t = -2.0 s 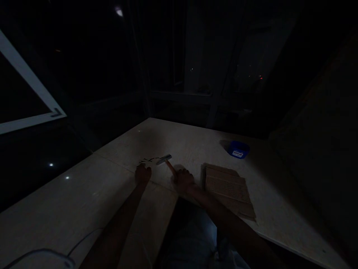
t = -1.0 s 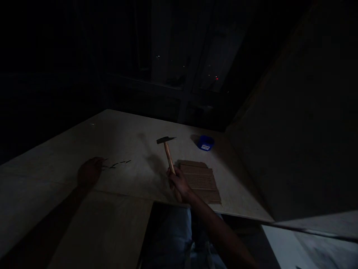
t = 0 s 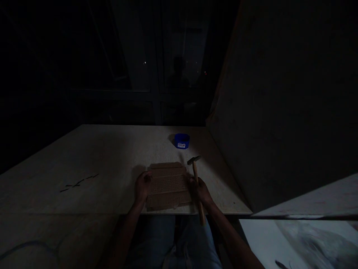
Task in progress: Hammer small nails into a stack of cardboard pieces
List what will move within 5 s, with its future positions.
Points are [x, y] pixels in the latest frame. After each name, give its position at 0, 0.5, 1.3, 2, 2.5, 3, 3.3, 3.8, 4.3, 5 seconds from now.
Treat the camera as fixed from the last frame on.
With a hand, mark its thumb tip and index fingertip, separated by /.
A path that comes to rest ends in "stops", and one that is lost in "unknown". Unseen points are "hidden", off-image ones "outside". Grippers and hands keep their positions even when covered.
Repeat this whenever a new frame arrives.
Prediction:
wooden-handled hammer: [197, 185] [193, 188] [193, 188] [188, 186] [190, 188] [191, 185] [197, 183] [188, 189] [187, 189] [190, 190]
small dark nail: hidden hidden [166, 168] [173, 170] [175, 171] [175, 171] [174, 171] hidden hidden hidden
left hand: [150, 176]/[152, 174] [151, 175]/[151, 174] [164, 168]/[168, 168] [173, 171]/[177, 170] [174, 172]/[178, 170] [174, 172]/[177, 168] [174, 173]/[174, 164] [173, 173]/[173, 164] [173, 174]/[173, 165] [154, 169]/[156, 161]
right hand: [190, 179]/[190, 181] [185, 180]/[187, 177] [186, 181]/[187, 182] [183, 180]/[181, 177] [183, 180]/[182, 178] [185, 180]/[184, 179] [189, 178]/[188, 182] [181, 181]/[180, 187] [181, 182]/[180, 188] [185, 182]/[186, 188]

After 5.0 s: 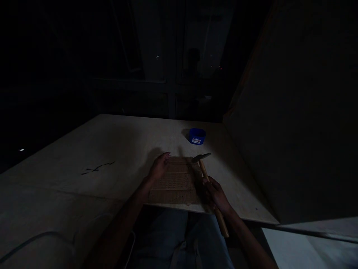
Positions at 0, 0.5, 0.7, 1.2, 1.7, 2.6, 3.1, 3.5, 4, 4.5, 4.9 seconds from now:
small dark nail: [86, 173] hidden hidden hidden [164, 156] [188, 165] [189, 166] [189, 165] [189, 165] stops
right hand: [204, 179]/[204, 185] [205, 185]/[204, 189] [204, 186]/[202, 190] [202, 185]/[202, 190] [206, 183]/[207, 190] [206, 182]/[206, 187] [205, 181]/[204, 186] [204, 182]/[204, 186] [203, 182]/[203, 186] [202, 177]/[200, 180] [199, 174]/[198, 180]

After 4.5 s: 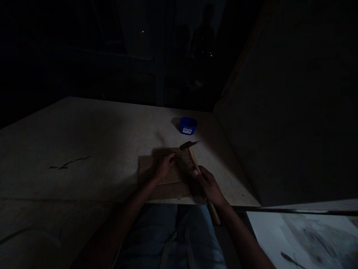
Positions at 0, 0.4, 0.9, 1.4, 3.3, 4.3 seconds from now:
wooden-handled hammer: [200, 176] [199, 175] [196, 177] [200, 180] [201, 189] [200, 185]
left hand: [176, 160]/[179, 155] [176, 160]/[177, 152] [176, 160]/[177, 153] [176, 160]/[177, 150] [91, 146]/[93, 146] [174, 157]/[177, 156]
right hand: [194, 171]/[190, 174] [190, 168]/[189, 173] [188, 171]/[187, 176] [192, 171]/[192, 176] [194, 179]/[194, 183] [197, 175]/[196, 180]

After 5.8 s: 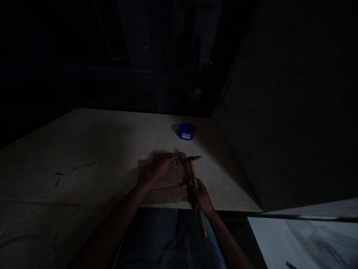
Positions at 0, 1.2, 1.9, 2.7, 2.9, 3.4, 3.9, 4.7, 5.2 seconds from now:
wooden-handled hammer: [196, 190] [196, 190] [194, 182] [195, 181] [196, 182] [197, 181] [191, 181] [192, 179] [202, 188]
left hand: [175, 163]/[180, 158] [175, 163]/[179, 159] [174, 164]/[177, 159] [173, 164]/[176, 158] [174, 164]/[176, 158] [173, 164]/[176, 157] [173, 164]/[174, 157] [174, 164]/[174, 154] [166, 164]/[167, 151]
right hand: [190, 181]/[189, 183] [188, 182]/[188, 183] [186, 177]/[185, 177] [187, 175]/[186, 176] [188, 175]/[186, 176] [188, 174]/[187, 175] [183, 174]/[181, 176] [183, 175]/[183, 178] [194, 179]/[194, 181]

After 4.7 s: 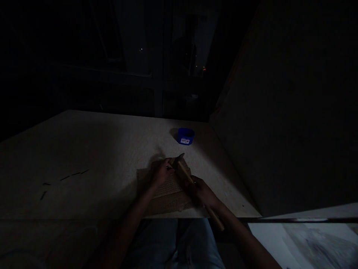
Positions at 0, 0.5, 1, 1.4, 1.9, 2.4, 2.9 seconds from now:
wooden-handled hammer: [194, 187] [204, 196] [203, 200] [200, 199] [203, 205] [205, 209] [199, 207]
small dark nail: [43, 196] [43, 196] hidden hidden hidden [170, 167] [174, 168]
left hand: [173, 170]/[173, 160] [165, 170]/[166, 157] [45, 198]/[39, 193] [37, 200]/[42, 200] [116, 163]/[119, 163] [172, 166]/[171, 166] [171, 168]/[173, 168]
right hand: [185, 183]/[184, 186] [196, 187]/[196, 189] [196, 197]/[193, 194] [193, 198]/[192, 195] [195, 195]/[194, 196] [197, 196]/[197, 198] [192, 196]/[190, 200]

